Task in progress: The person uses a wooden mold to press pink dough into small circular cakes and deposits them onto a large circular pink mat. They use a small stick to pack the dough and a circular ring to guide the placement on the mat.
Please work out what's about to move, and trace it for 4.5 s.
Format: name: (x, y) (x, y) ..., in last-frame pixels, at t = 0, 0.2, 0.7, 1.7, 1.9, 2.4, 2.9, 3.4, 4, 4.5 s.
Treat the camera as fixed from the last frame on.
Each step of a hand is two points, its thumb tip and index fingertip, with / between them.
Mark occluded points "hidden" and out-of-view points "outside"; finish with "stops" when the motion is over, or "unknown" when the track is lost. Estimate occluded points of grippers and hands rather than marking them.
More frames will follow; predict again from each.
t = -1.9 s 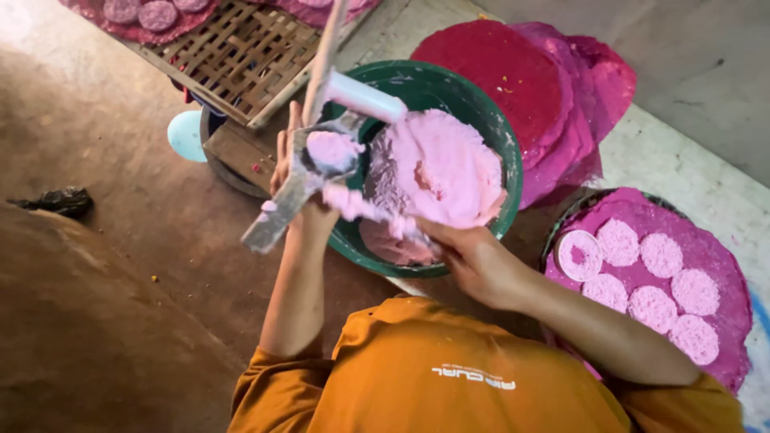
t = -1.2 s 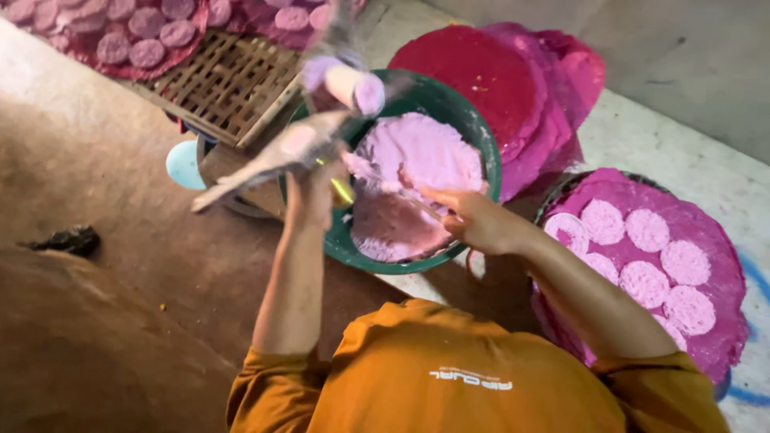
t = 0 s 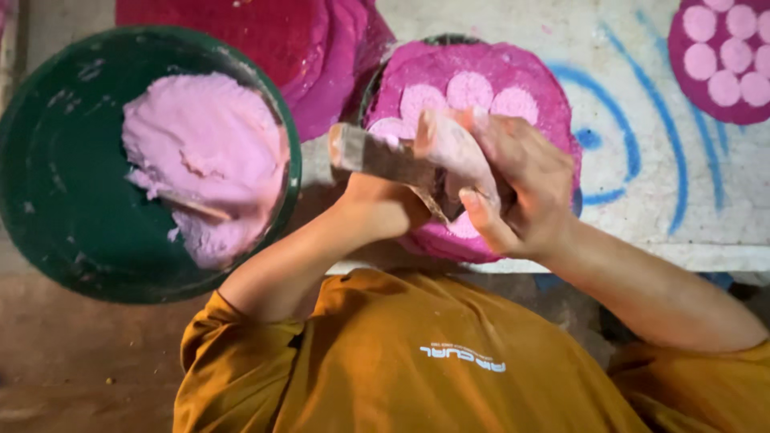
wooden dough press mold with brass tube: (431, 162) (474, 110) (453, 89) (439, 81) (452, 55) (263, 23) (245, 52) stops
white circular ring: (391, 132) (391, 132) (391, 132) (391, 132) (391, 132) (391, 132) (374, 165) (336, 210) (302, 249) (329, 252)
round pink mat with cakes: (481, 132) (481, 132) (481, 132) (481, 132) (481, 132) (481, 132) (481, 132) (481, 132) (434, 172) (453, 175)
left hand: (446, 187)/(459, 174) (465, 164)/(470, 127) (345, 28)/(369, 34) (367, 116)/(359, 95) (349, 184)/(343, 146) (320, 230)/(324, 207) (384, 203)/(344, 130) (357, 236)/(306, 181) (310, 240)/(310, 216) (369, 146)/(371, 119)
right hand: (473, 195)/(478, 120) (555, 150)/(492, 134) (510, 128)/(500, 170) (485, 132)/(469, 141) (482, 112)/(462, 130) (272, 74)/(290, 53) (488, 101)/(504, 76) (610, 230)/(617, 224) (532, 182)/(539, 173) (555, 184)/(564, 185)

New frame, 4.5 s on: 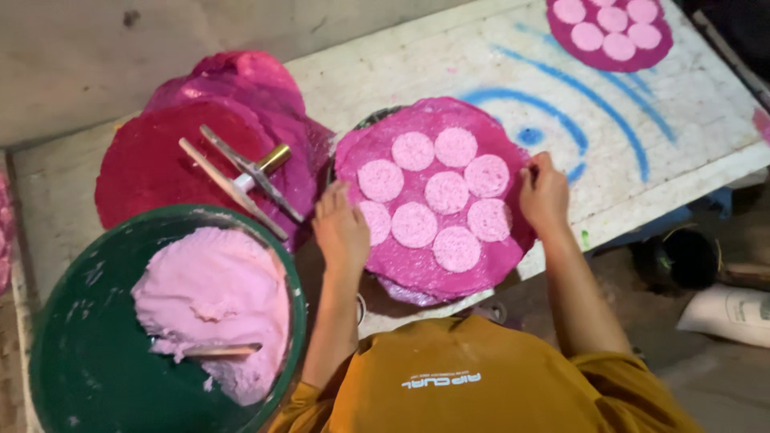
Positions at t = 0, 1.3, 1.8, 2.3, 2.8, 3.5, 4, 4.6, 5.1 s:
wooden dough press mold with brass tube: (244, 180) (244, 180) (244, 180) (244, 180) (256, 142) (387, 73) (448, 121) (417, 145) (408, 135)
white circular ring: (360, 309) hidden hidden hidden (338, 265) (407, 189) (411, 185) (415, 179) (415, 179)
round pink mat with cakes: (433, 198) (711, 44) (700, 30) (660, 51) stops
left hand: (354, 207)/(346, 185) (588, 25)/(582, 21) (550, 93)/(544, 78) (331, 232)/(313, 219) (365, 280)/(357, 272) (406, 222)/(408, 216) (322, 148)/(370, 119) (311, 172)/(337, 165) (306, 147)/(332, 147)
right hand: (520, 168)/(528, 165) outside (698, 97)/(704, 86) (522, 116)/(516, 113) (293, 150)/(276, 111) (419, 70)/(382, 62) (493, 129)/(501, 173) (448, 143)/(484, 165) (439, 139)/(449, 148)

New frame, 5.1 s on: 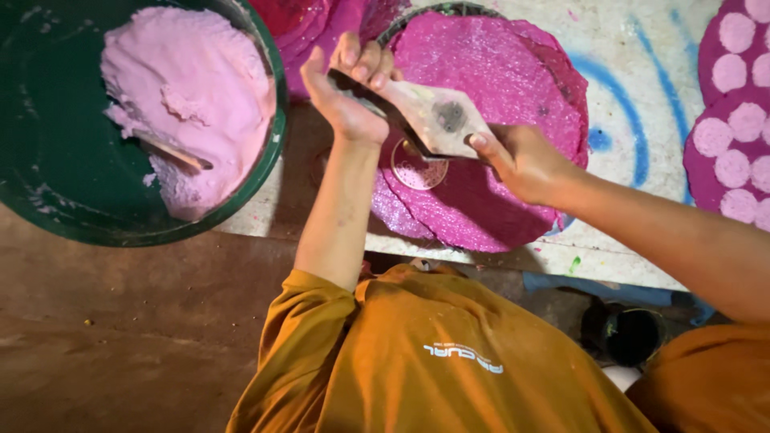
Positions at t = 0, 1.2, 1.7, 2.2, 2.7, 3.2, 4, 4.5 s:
wooden dough press mold with brass tube: (433, 118) (562, 111) (697, 200) (746, 242) (733, 259) (614, 252) outside outside
white circular ring: (419, 164) (424, 168) (442, 115) (437, 110) (422, 111) (415, 127) stops
left hand: (316, 48)/(348, 68) (430, 188)/(395, 115) (444, 144)/(423, 62) (420, 170)/(438, 149) (433, 101)/(436, 90) (505, 237)/(547, 200) outside outside
right hand: (473, 138)/(478, 152) (582, 173)/(525, 178) (660, 249)/(598, 223) (691, 285)/(632, 256) (681, 290)/(623, 260) (594, 286)/(578, 260) outside/(153, 379) outside

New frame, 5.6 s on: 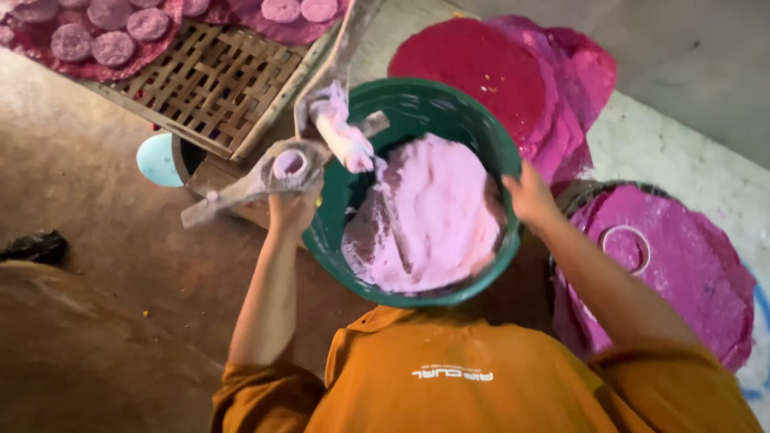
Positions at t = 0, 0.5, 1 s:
right hand: (502, 173)/(508, 156) (406, 129)/(396, 143) (399, 215)/(408, 184)

